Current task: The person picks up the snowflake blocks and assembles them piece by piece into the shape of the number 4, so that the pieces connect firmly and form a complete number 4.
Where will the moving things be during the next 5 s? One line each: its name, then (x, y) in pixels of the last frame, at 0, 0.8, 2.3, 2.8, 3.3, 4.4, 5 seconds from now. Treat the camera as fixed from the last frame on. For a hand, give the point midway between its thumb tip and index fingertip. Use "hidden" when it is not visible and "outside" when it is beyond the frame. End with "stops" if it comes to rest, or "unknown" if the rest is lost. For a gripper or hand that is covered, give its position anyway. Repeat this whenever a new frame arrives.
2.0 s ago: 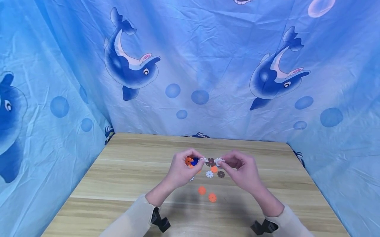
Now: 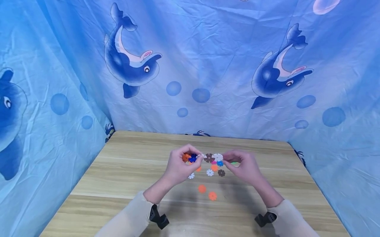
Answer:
brown snowflake block: (221, 172) (221, 172) (228, 170) (235, 149) (225, 152) (225, 156) (227, 156)
right hand: (219, 161) (219, 167) (226, 172) (233, 154) (227, 159) (225, 162) (225, 163)

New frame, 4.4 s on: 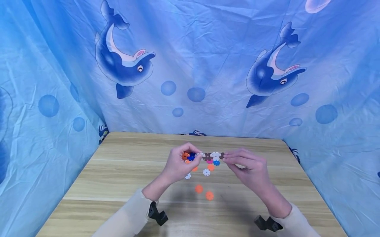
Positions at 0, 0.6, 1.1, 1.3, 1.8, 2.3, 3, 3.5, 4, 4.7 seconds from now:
orange snowflake block: (210, 196) (210, 196) (210, 196) (210, 196) (210, 196) (210, 196) (210, 196) (208, 194) (208, 195) (221, 183)
right hand: (222, 161) (221, 163) (223, 157) (223, 156) (226, 152) (214, 169) (205, 184) (202, 196) (203, 199) (214, 187)

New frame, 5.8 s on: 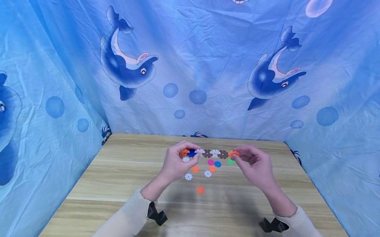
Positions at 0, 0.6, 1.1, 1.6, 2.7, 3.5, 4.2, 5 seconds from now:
multicolored snowflake block assembly: (200, 152) (200, 154) (200, 155) (203, 156) (205, 146) (202, 141) stops
brown snowflake block: (223, 154) (223, 156) (224, 157) (226, 157) (224, 134) (221, 128) (223, 131) (224, 131)
orange snowflake block: (234, 155) (232, 155) (232, 157) (232, 155) (230, 130) (227, 123) (230, 126) (231, 126)
left hand: (197, 154) (198, 155) (198, 157) (200, 158) (194, 155) (190, 150) stops
right hand: (231, 155) (230, 157) (232, 159) (231, 159) (230, 136) (205, 173) (196, 187) (199, 190)

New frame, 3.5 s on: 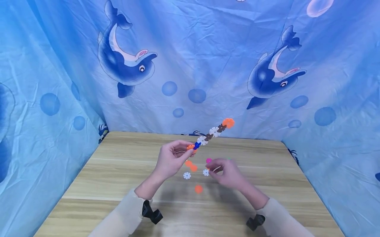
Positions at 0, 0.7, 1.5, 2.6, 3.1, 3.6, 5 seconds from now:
multicolored snowflake block assembly: (202, 140) (204, 142) (204, 142) (211, 142) (211, 145) (213, 147) (207, 142)
brown snowflake block: (221, 128) (224, 131) (225, 130) (232, 132) (234, 135) (236, 136) (230, 132)
orange snowflake block: (229, 123) (231, 126) (232, 126) (240, 127) (242, 131) (244, 133) (238, 129)
orange snowflake block: (199, 189) (199, 189) (203, 186) (209, 152) (207, 155) (209, 156) (205, 151)
left hand: (190, 150) (191, 151) (191, 150) (197, 151) (198, 153) (200, 155) (193, 150)
right hand: (204, 172) (195, 186) (198, 189) (206, 155) (206, 157) (206, 160) (206, 163)

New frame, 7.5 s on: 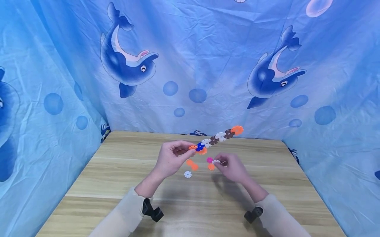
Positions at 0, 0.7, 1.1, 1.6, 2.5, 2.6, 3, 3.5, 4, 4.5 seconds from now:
multicolored snowflake block assembly: (206, 143) (208, 144) (211, 145) (212, 145) (213, 150) (214, 151) (216, 150) (210, 147) stops
brown snowflake block: (229, 134) (231, 135) (234, 137) (235, 137) (236, 142) (237, 143) (240, 141) (233, 137) stops
orange snowflake block: (237, 130) (239, 132) (242, 134) (243, 133) (245, 139) (245, 140) (248, 138) (241, 133) (240, 132) (239, 131)
orange snowflake block: (203, 151) (205, 153) (207, 153) (208, 153) (210, 158) (210, 159) (212, 158) (207, 156) stops
white snowflake block: (216, 161) (217, 151) (217, 151) (217, 152) (218, 155) (217, 155) (220, 154) (215, 154) (213, 152) (212, 151)
left hand: (192, 150) (194, 151) (197, 152) (198, 152) (200, 156) (200, 157) (202, 157) (197, 154) (196, 152) (194, 152)
right hand: (210, 165) (212, 153) (213, 155) (212, 156) (214, 161) (214, 161) (216, 161) (216, 158) (218, 156) (219, 159)

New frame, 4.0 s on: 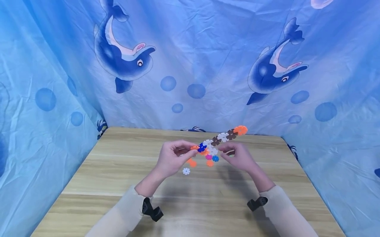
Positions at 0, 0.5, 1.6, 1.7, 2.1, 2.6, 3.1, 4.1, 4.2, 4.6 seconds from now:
brown snowflake block: (232, 134) (231, 134) (231, 134) (230, 134) (228, 132) (228, 128) (228, 126) (230, 133) (231, 131) (230, 130)
orange snowflake block: (240, 130) (239, 130) (239, 130) (239, 131) (237, 128) (236, 123) (236, 122) (237, 128) (239, 127) (239, 124)
light blue snowflake block: (216, 159) (216, 159) (220, 163) (221, 163) (223, 154) (220, 147) (217, 146) (220, 154) (220, 153) (223, 151)
right hand: (217, 153) (217, 156) (216, 165) (216, 165) (219, 156) (219, 152) (216, 151) (218, 156) stops

